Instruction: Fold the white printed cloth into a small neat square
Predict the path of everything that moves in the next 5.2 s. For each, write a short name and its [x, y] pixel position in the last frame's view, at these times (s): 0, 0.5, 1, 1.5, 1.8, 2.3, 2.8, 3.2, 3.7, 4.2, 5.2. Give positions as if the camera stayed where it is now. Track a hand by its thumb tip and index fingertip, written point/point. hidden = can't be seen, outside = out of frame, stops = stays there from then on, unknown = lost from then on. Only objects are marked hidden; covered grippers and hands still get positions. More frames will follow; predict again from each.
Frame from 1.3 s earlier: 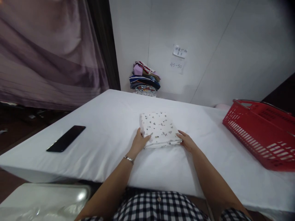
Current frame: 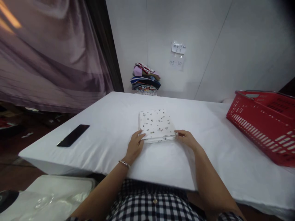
left hand: [141, 140]/[146, 135] [139, 142]/[141, 141] [140, 142]/[142, 141] [142, 144]/[143, 138] [142, 142]/[143, 139] [142, 143]/[143, 140] [143, 144]/[143, 138] [143, 143]/[144, 138] [142, 143]/[144, 139] [141, 139]/[139, 141] [141, 138]/[138, 137]

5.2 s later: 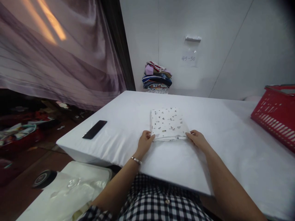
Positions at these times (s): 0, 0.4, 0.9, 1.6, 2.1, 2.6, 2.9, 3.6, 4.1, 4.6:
left hand: [153, 135]/[151, 134] [150, 143]/[151, 132] [162, 140]/[164, 132] [162, 137]/[165, 132] [161, 136]/[165, 131] [164, 141]/[166, 132] [163, 140]/[166, 132] [161, 139]/[166, 134] [162, 140]/[166, 134] [165, 128]/[161, 122]
right hand: [187, 133]/[189, 136] [182, 138]/[181, 131] [181, 139]/[178, 132] [180, 137]/[177, 133] [182, 134]/[177, 133] [182, 137]/[176, 135] [183, 139]/[176, 133] [180, 139]/[175, 133] [172, 128]/[174, 123] [172, 128]/[174, 125]

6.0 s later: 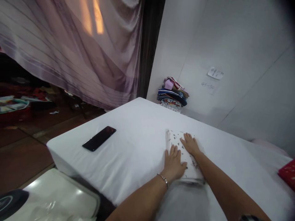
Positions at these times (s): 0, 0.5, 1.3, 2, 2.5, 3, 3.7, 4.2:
white printed cloth: [183, 155] [183, 155] [188, 156] [191, 159] [190, 159] [191, 162] [189, 161] [188, 161]
left hand: [187, 163]/[181, 150] [186, 163]/[181, 151] [170, 143]/[167, 140] [176, 146]/[176, 152] [177, 146]/[177, 149] [179, 152]/[177, 151] [177, 151]/[175, 148] [177, 151]/[175, 150]
right hand: [181, 140]/[184, 135] [194, 148]/[197, 143] [207, 154]/[208, 154] [205, 156]/[201, 161] [203, 154]/[200, 160] [205, 157]/[204, 159] [202, 149]/[199, 153] [198, 144]/[199, 143]

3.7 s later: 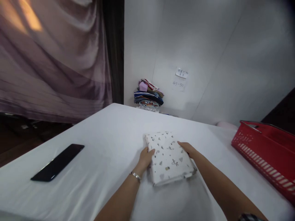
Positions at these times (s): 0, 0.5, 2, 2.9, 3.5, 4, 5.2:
white printed cloth: [168, 157] [167, 157] [168, 157] [167, 156] [168, 156] [160, 156] [163, 160]
left hand: [155, 150]/[153, 149] [155, 151]/[154, 150] [156, 151]/[154, 150] [155, 150]/[153, 150] [156, 147]/[154, 150] [147, 148]/[142, 143] [139, 180]/[139, 175]
right hand: [177, 142]/[176, 146] [174, 138]/[176, 137] [162, 169]/[161, 157] [175, 170]/[173, 161] [186, 156]/[188, 153] [178, 166]/[182, 158] [184, 171]/[183, 161]

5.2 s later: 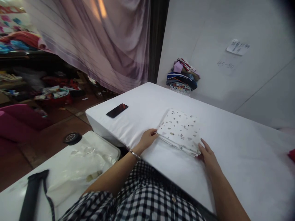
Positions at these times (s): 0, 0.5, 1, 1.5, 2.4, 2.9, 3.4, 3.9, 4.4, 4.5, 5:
left hand: [158, 135]/[159, 133] [156, 134]/[160, 133] [161, 133]/[164, 133] [162, 132]/[164, 133] [175, 137]/[173, 130] [175, 133]/[172, 129] [176, 129]/[176, 122] stops
right hand: [198, 144]/[200, 139] [194, 146]/[199, 138] [192, 147]/[197, 137] [190, 148]/[187, 144] [188, 149]/[185, 148] [197, 143]/[196, 139] [195, 146]/[193, 139] [202, 145]/[198, 140] [196, 132]/[195, 130] [194, 130]/[193, 130] [195, 129]/[193, 129]

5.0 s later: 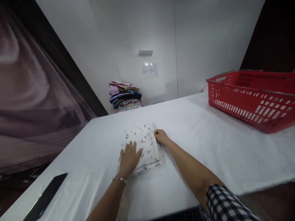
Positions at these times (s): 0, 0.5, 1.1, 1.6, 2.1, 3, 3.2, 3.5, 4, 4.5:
left hand: [140, 151]/[135, 143] [140, 151]/[135, 143] [136, 140]/[133, 138] [135, 139]/[130, 135] [135, 140]/[131, 135] [135, 139]/[131, 135] [136, 139]/[131, 135] [137, 138]/[132, 135] [148, 149]/[146, 141] unknown
right hand: [155, 136]/[154, 137] [154, 135]/[154, 132] [153, 135]/[154, 131] [154, 134]/[156, 128] [152, 125]/[155, 121] unknown

